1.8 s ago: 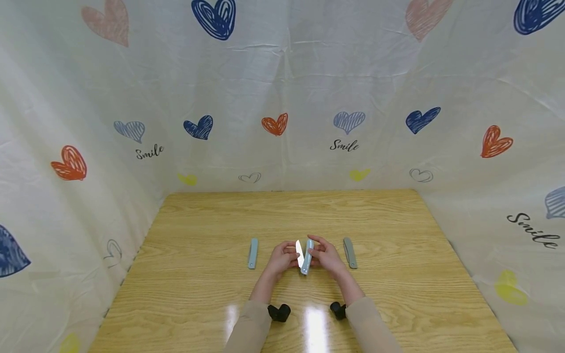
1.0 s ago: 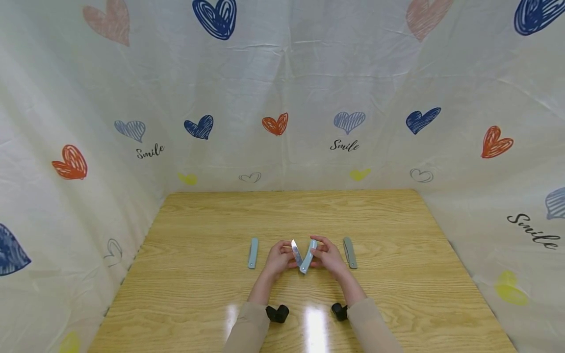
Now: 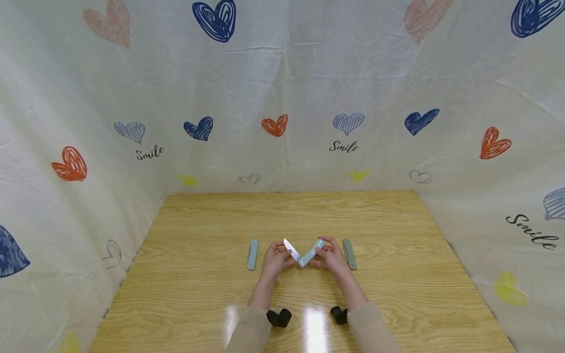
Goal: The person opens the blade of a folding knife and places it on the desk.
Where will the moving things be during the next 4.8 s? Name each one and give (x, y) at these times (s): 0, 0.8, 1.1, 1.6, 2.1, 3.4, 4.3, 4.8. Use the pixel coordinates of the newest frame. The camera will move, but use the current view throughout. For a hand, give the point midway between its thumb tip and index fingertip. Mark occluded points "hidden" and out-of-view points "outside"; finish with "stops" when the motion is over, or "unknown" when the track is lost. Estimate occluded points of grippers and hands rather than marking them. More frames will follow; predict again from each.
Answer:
light blue folding knife: (307, 257) (306, 252) (306, 251) (305, 249) (304, 247) (301, 244) stops
left hand: (287, 250) (284, 246) (283, 246) (282, 246) (281, 247) stops

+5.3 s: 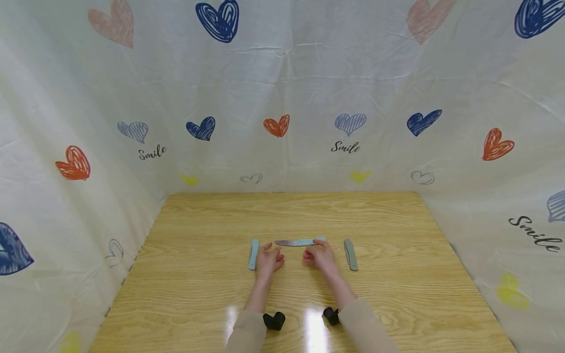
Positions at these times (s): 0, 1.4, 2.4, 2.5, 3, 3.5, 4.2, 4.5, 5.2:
light blue folding knife: (253, 255) (256, 256) (284, 259) (288, 260) (298, 263) stops
left hand: (272, 248) (243, 255) (277, 253) (280, 254) (292, 256) stops
right hand: (308, 247) (259, 251) (281, 250) (284, 250) (294, 252) (294, 250) stops

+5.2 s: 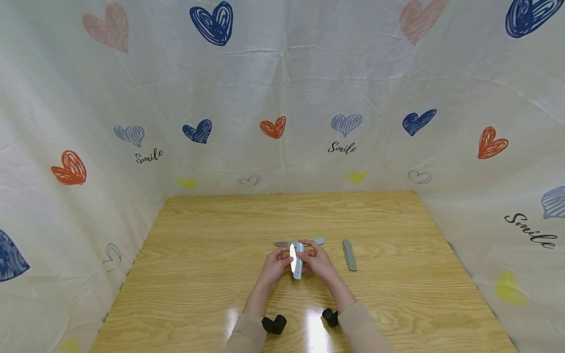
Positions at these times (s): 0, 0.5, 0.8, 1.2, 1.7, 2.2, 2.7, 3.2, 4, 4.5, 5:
left hand: (290, 256) (288, 257) (287, 256) (285, 257) (282, 258) (281, 258) (279, 258) stops
right hand: (295, 249) (297, 249) (299, 249) (301, 250) (303, 250) (305, 250) (310, 249) (313, 249) (315, 250) stops

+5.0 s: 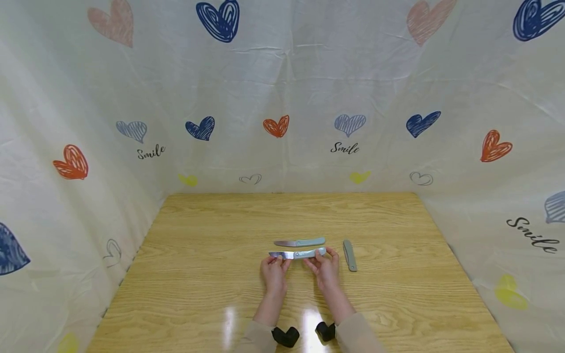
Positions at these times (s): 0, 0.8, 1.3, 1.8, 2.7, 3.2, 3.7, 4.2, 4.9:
left hand: (276, 257) (273, 255) (273, 253) (271, 252) (273, 266) (275, 265) (276, 265) (293, 261) (334, 259)
right hand: (319, 252) (321, 250) (321, 250) (318, 251) (319, 262) (320, 263) (321, 264) (338, 256) (361, 250)

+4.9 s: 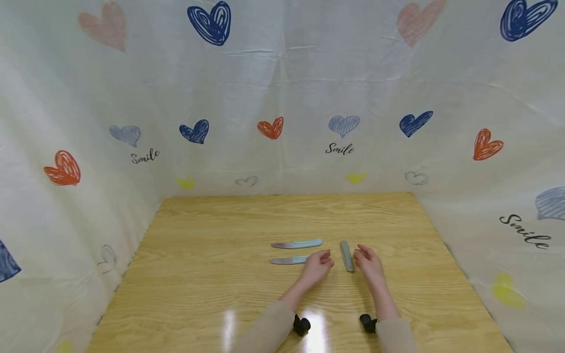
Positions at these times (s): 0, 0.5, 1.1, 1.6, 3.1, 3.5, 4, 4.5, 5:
gray-green folding knife: (347, 257) (347, 257) (346, 259) (337, 254) (302, 270) stops
left hand: (331, 260) (339, 258) (339, 259) (331, 250) (298, 264) (297, 264) (296, 261) stops
right hand: (358, 251) (355, 251) (353, 254) (342, 250) (299, 258) (299, 259) (301, 256) (304, 256) (307, 254)

